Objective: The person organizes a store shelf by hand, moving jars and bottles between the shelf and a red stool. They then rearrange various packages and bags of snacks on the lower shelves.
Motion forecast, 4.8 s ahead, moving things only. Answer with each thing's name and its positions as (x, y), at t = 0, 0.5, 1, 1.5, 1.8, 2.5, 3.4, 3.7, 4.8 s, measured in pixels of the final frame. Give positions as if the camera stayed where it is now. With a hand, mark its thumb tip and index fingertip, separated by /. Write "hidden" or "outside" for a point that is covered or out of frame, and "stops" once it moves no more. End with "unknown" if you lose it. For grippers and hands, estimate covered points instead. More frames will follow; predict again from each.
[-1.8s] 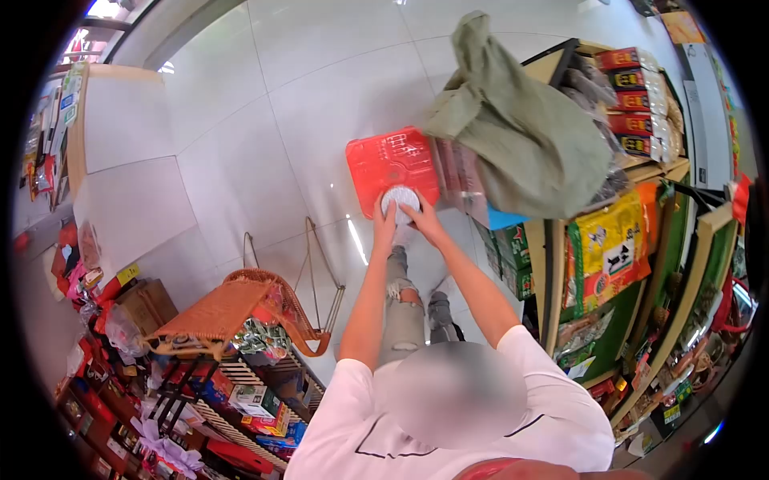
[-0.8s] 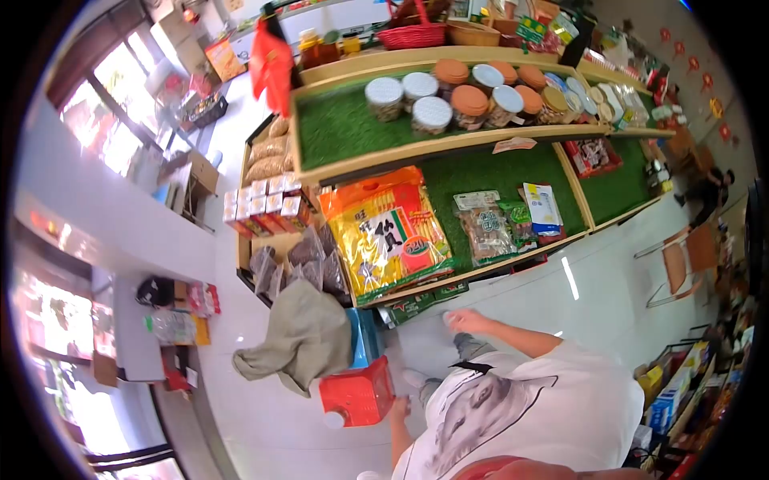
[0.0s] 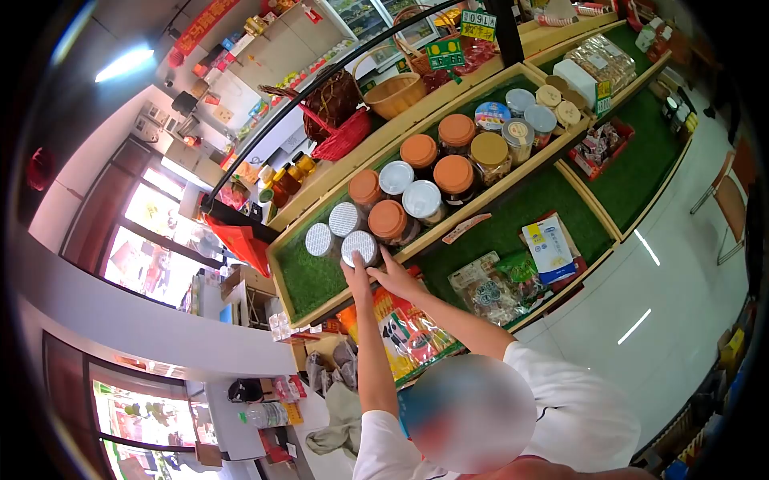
clear jar with checkered lid: (359, 251) (358, 371) (385, 465) outside outside (394, 474) stops
clear jar with checkered lid: (322, 241) (322, 241) (322, 241) (322, 241) (322, 241) (322, 241) (320, 239) (295, 289) (411, 473)
left hand: (353, 253)/(347, 252) (359, 383)/(338, 379) (380, 474)/(373, 478) outside outside (430, 456)/(434, 456) (320, 250)/(311, 244) (296, 305)/(278, 301) (409, 477)/(409, 479)
right hand: (369, 268)/(380, 245) (366, 370)/(362, 349) (384, 466)/(384, 450) outside/(381, 478) outside/(386, 475) (467, 390)/(469, 384) (327, 254)/(336, 237) (305, 298)/(312, 283) (407, 477)/(408, 466)

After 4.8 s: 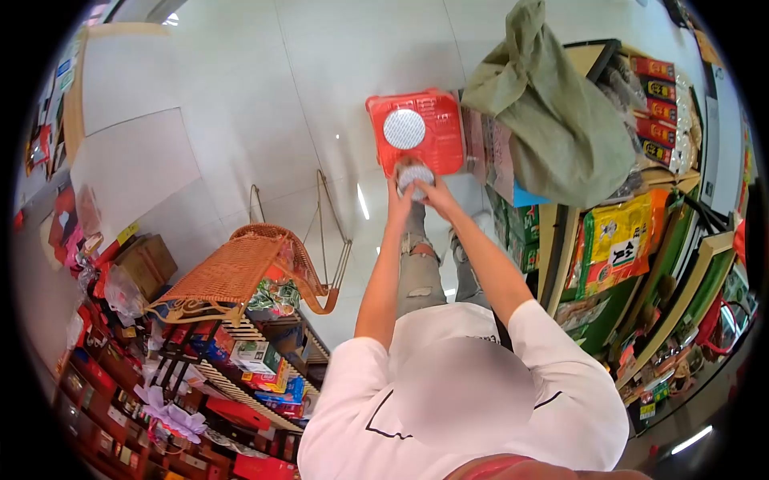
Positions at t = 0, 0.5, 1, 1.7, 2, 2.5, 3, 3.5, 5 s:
clear jar with checkered lid: (686, 332) (686, 332) (686, 332) (687, 331) (690, 335) (647, 333) (473, 284) (429, 232) (411, 174)
left hand: (413, 183)/(397, 167) (395, 188)/(388, 178) (518, 259)/(507, 256) (689, 334)/(693, 318) (690, 336)/(693, 325) (653, 343)/(653, 321) (519, 274)/(515, 253) (430, 235)/(420, 221) (481, 250)/(470, 243)
right hand: (416, 180)/(425, 168) (432, 204)/(431, 193) (577, 295)/(579, 283) (678, 342)/(676, 347) (679, 347)/(679, 351) (643, 359)/(646, 333) (471, 298)/(484, 253) (442, 237)/(450, 211) (550, 300)/(553, 286)

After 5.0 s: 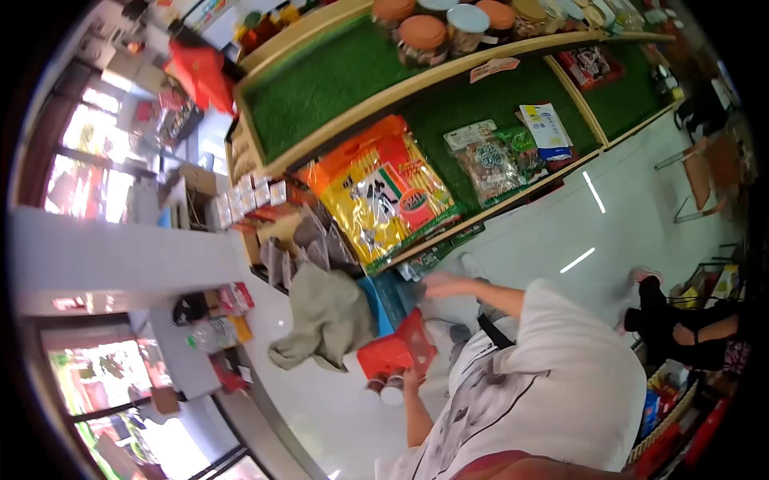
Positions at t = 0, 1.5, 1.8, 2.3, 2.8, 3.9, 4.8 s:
orange-lidded jar with pink label: (422, 40) (340, 237) (345, 295) (372, 355) (384, 361) hidden hidden
left hand: (413, 361)/(416, 362) (391, 248)/(339, 249) (372, 329)/(339, 342) (351, 380)/(338, 384) (372, 381)/(377, 374) (348, 361)/(348, 360) (383, 16)/(377, 20)
right hand: (427, 295)/(421, 284) (368, 243)/(367, 230) (350, 314)/(342, 293) (359, 367)/(343, 351) (367, 380)/(356, 367) (406, 334)/(401, 331) (413, 53)/(429, 27)

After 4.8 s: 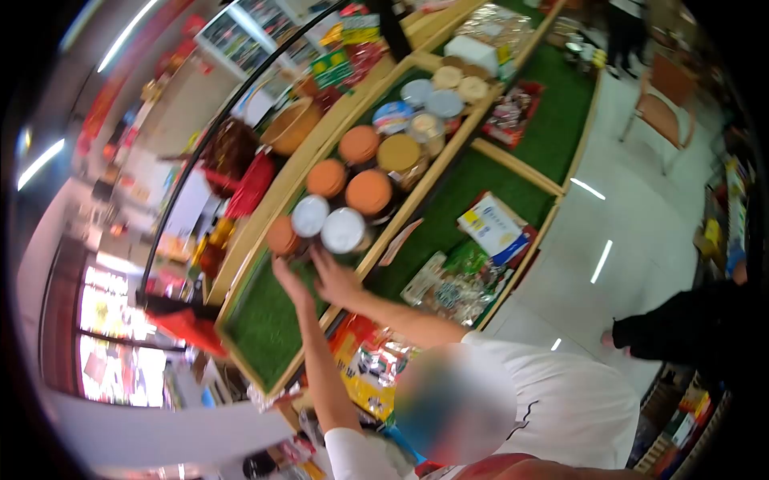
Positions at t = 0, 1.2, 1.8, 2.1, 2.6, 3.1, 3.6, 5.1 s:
clear jar with orange lid: (286, 238) (292, 314) (440, 477) outside outside outside outside hidden
left hand: (277, 258)/(278, 251) (268, 343)/(274, 318) outside outside outside outside outside (344, 242)/(334, 239)
right hand: (318, 282)/(318, 245) (315, 333)/(311, 289) outside/(428, 468) outside/(449, 474) outside outside outside (357, 244)/(363, 208)

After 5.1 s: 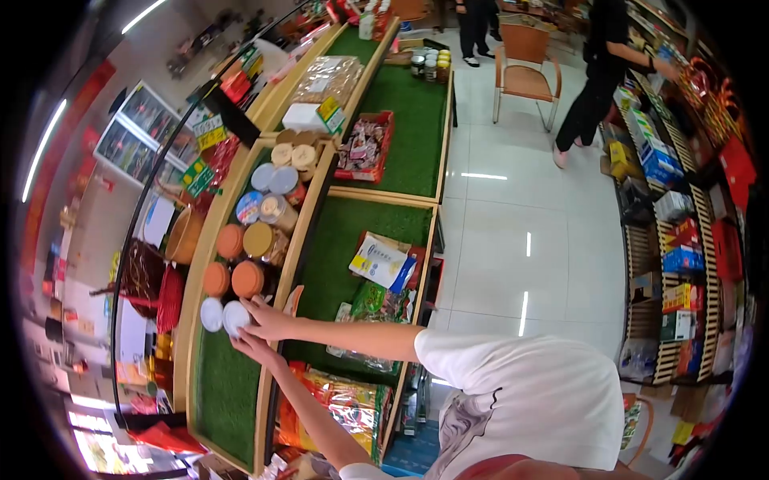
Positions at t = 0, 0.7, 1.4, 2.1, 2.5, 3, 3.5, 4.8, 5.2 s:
clear can with silver lid: (239, 319) (255, 383) outside outside outside stops
clear can with silver lid and green label: (213, 314) (213, 314) (213, 314) (213, 314) (213, 314) (213, 314) (213, 314) (225, 328) (259, 356)
left hand: (237, 330)/(234, 329) (258, 401)/(248, 400) outside outside outside outside (444, 459)/(447, 456) (221, 343)/(222, 334) (254, 377)/(245, 360)
right hand: (246, 329)/(241, 297) (274, 398)/(251, 373) outside outside outside outside (418, 395)/(418, 397) (264, 342)/(238, 306) (275, 348)/(259, 322)

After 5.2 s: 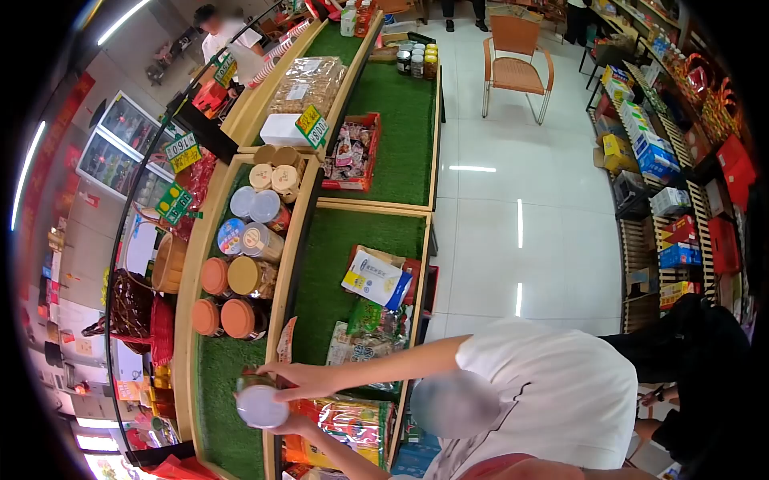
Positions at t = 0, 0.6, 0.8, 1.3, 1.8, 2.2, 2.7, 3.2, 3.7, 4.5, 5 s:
clear can with silver lid and green label: (261, 402) (419, 445) (440, 476) outside outside outside outside outside hidden hidden hidden
left hand: (257, 421)/(246, 402) (409, 454)/(407, 441) outside/(434, 469) outside outside outside outside outside (447, 468)/(455, 458) (475, 326)/(474, 330) (468, 270)/(470, 277)
right hand: (277, 402)/(256, 371) (415, 449)/(402, 429) (439, 478)/(423, 461) outside outside outside outside (463, 477)/(456, 464) (528, 361)/(524, 354) (570, 273)/(567, 276) (555, 216)/(556, 220)

